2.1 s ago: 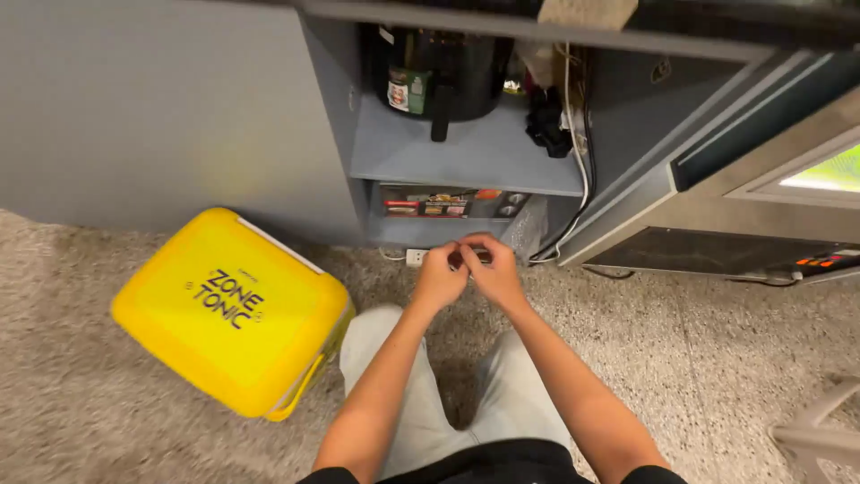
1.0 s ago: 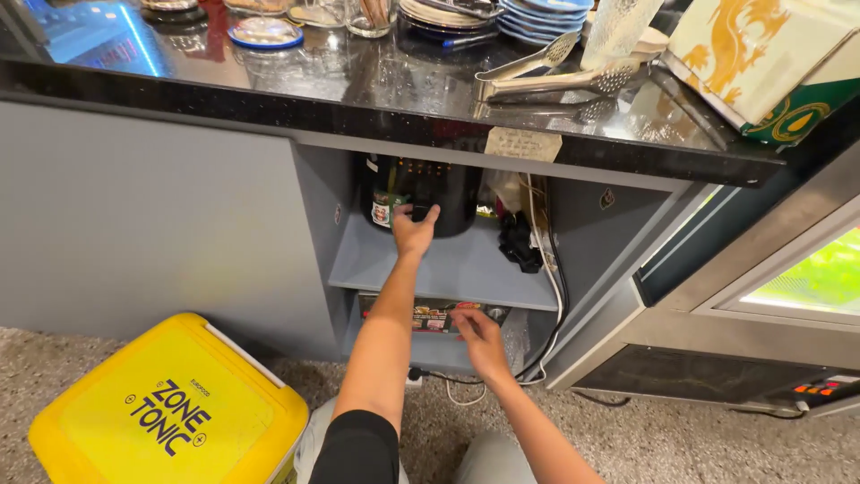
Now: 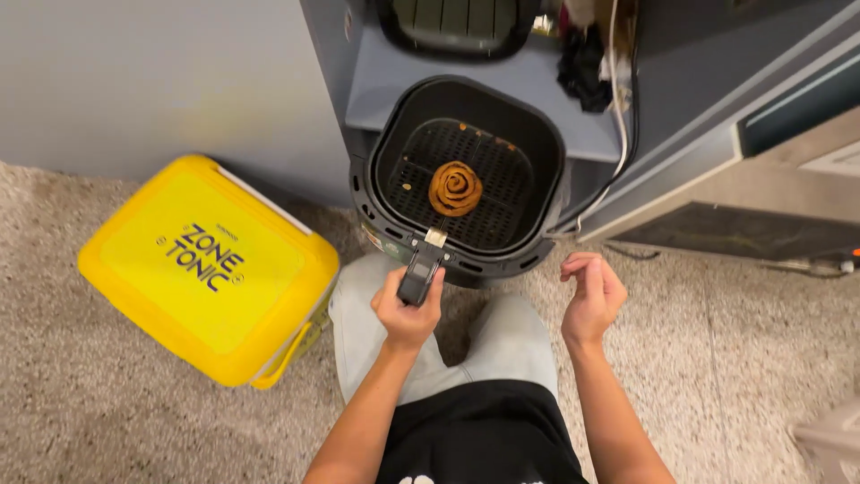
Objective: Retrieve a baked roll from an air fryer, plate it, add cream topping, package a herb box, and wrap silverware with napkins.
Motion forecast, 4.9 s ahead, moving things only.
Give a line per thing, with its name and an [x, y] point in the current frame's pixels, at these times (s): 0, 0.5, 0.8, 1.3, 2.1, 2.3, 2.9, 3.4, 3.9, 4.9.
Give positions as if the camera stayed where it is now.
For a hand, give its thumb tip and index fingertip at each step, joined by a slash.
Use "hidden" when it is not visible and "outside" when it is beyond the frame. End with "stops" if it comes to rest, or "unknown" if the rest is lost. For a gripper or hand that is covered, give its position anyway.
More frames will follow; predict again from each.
black air fryer basket: [464, 177] [476, 220] [466, 213] [372, 237] hidden hidden hidden outside outside outside
cinnamon roll: [456, 188] [466, 227] [455, 225] [381, 256] hidden hidden outside outside outside outside
left hand: [439, 269]/[416, 271] [440, 329]/[410, 324] [434, 334]/[400, 329] [368, 449]/[312, 463] unknown
right hand: [594, 262]/[568, 268] [577, 312]/[564, 316] [583, 304]/[568, 311] [623, 250]/[591, 288] unknown

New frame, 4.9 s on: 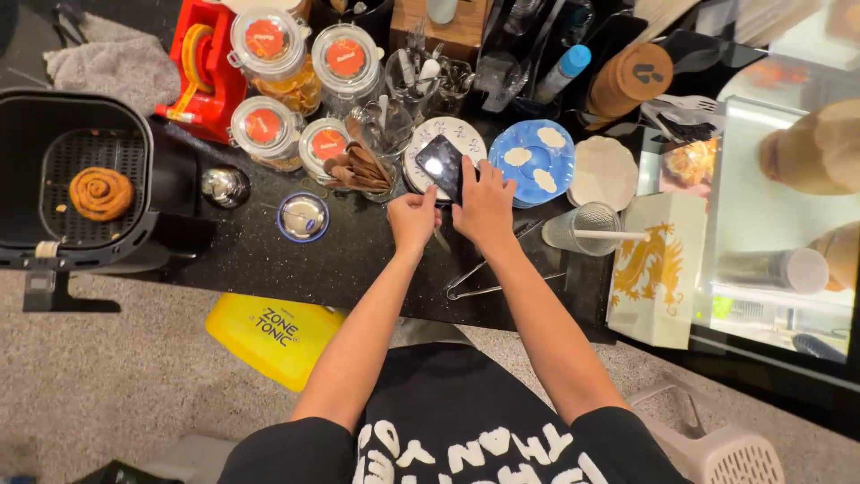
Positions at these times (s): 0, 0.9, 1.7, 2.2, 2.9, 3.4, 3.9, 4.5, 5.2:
cinnamon roll: [101, 194] [101, 194] [101, 194] [101, 194] [101, 194] [101, 194] [101, 194] [101, 194] [81, 167]
small white floral plate: [445, 155] [426, 238] [365, 281] [296, 368] [49, 412] outside outside outside outside
metal tongs: [497, 272] [497, 272] [497, 272] [500, 286] [96, 322] outside [61, 270] [131, 188] [86, 192]
left hand: [435, 186]/[435, 205] [406, 266]/[414, 268] [354, 314]/[363, 315] [276, 389]/[288, 392] [73, 442]/[96, 437] outside outside outside outside
right hand: [456, 210]/[470, 157] [456, 195]/[481, 154] [431, 240]/[442, 225] [454, 311]/[460, 302] [90, 434]/[91, 391] outside [43, 329]/[46, 331] [108, 203]/[154, 212] [55, 211]/[98, 232]

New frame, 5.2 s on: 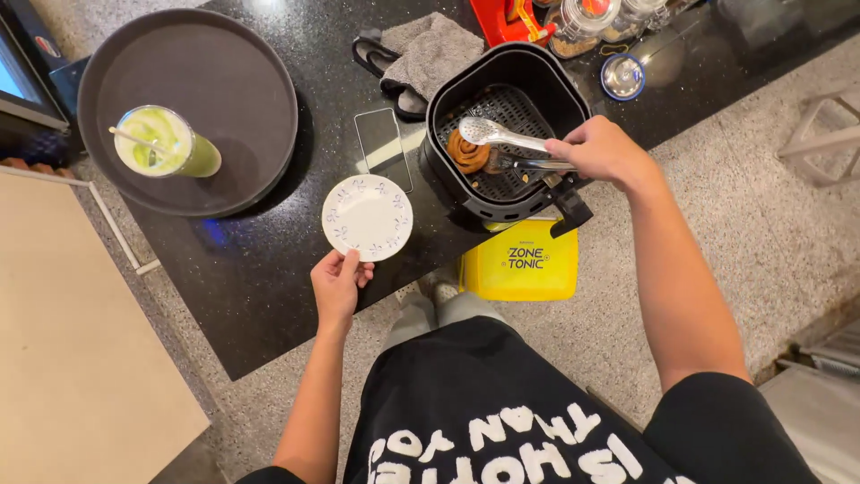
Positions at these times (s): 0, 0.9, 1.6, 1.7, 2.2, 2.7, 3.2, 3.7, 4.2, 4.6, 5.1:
cinnamon roll: [468, 149] [455, 134] [454, 134] [455, 135] [456, 135] [465, 119] [390, 168] [311, 230] [220, 274] [132, 279] [58, 223]
small white floral plate: [367, 218] [364, 215] [369, 220] [370, 220] [370, 220] [368, 217] [358, 227] [305, 256] [208, 285] [122, 285] [33, 217]
metal tongs: [513, 147] [494, 135] [491, 132] [488, 132] [478, 134] [493, 120] [419, 169] [326, 235] [227, 280] [126, 291] [46, 243]
left hand: [354, 248]/[365, 252] [353, 247]/[364, 250] [359, 251]/[370, 254] [360, 252]/[370, 254] [362, 252]/[372, 255] [359, 251]/[371, 253] [354, 261]/[364, 261] [294, 286]/[306, 289] [209, 319]/[224, 319] [117, 318]/[136, 318] [15, 249]/[36, 253]
right hand: [548, 148]/[563, 155] [526, 142]/[531, 149] [512, 134]/[525, 148] [511, 131]/[523, 141] [504, 136]/[519, 133] [531, 132]/[537, 129] [468, 166]/[468, 166] [372, 231]/[376, 230] [281, 275]/[285, 273] [189, 287]/[195, 282] [113, 264]/[127, 258]

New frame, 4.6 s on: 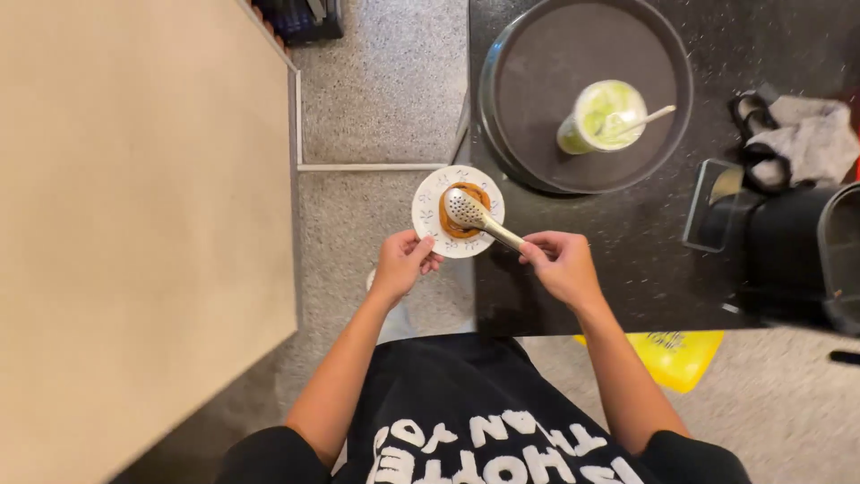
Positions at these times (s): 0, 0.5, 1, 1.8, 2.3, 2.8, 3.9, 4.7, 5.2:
cinnamon roll: [465, 210] [446, 131] [529, 41] [618, 26] [634, 21] outside outside outside [620, 29]
small white floral plate: [457, 211] [439, 123] [533, 44] [596, 64] stops
metal tongs: [488, 225] [464, 162] [517, 96] [562, 80] [575, 76] [575, 78] [546, 56] [609, 47] [589, 31]
left hand: [432, 236]/[440, 242] [401, 138]/[407, 149] [494, 34]/[490, 49] [590, 30]/[574, 30] [593, 14]/[576, 23] [591, 3]/[575, 15] outside/[571, 10] outside/[571, 7] [581, 1]/[566, 15]
right hand: [525, 244]/[522, 241] [484, 194]/[485, 192] [519, 128]/[519, 131] [537, 86]/[533, 95] [549, 79]/[541, 89] [556, 82]/[528, 74] [538, 62]/[511, 60] [592, 49]/[569, 42] [570, 36]/[545, 30]

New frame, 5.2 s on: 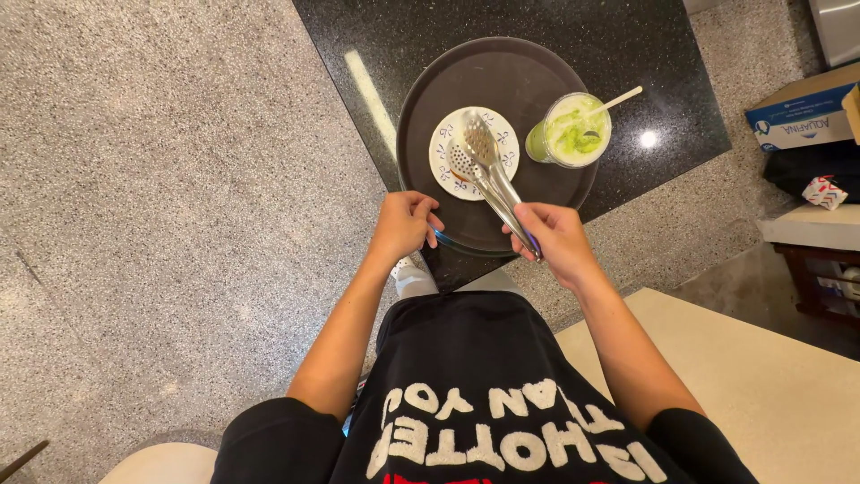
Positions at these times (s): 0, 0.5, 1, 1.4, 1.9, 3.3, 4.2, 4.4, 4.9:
metal tongs: [493, 186] [495, 174] [538, 247] [712, 230] outside outside outside outside hidden
left hand: [429, 201]/[435, 207] [437, 201]/[441, 202] [531, 288]/[524, 292] [698, 264]/[685, 269] outside/[848, 137] outside outside outside outside
right hand: [521, 204]/[507, 226] [520, 204]/[506, 212] [578, 272]/[563, 254] [749, 261]/[738, 249] outside outside outside outside outside

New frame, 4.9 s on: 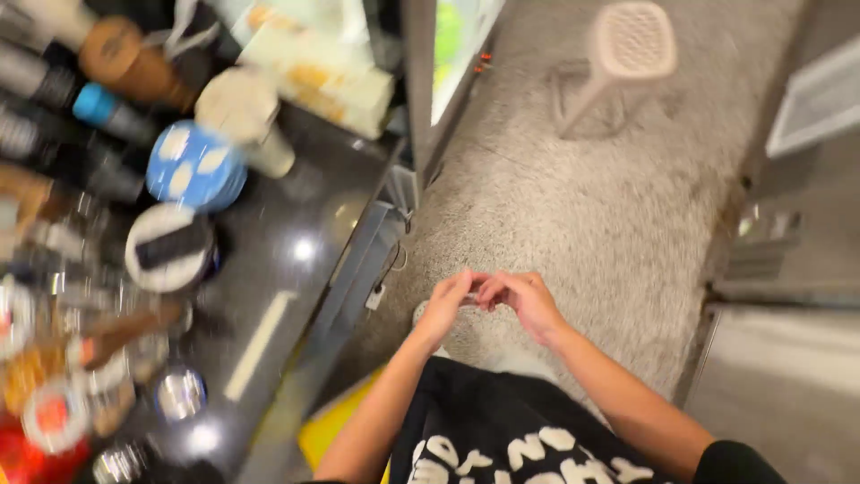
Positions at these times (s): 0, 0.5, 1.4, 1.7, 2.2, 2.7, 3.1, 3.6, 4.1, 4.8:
left hand: [469, 267]/[492, 275] [680, 129]/[678, 160] outside outside outside outside outside outside outside outside
right hand: [502, 273]/[486, 294] [710, 108]/[666, 126] outside outside outside outside outside outside outside outside

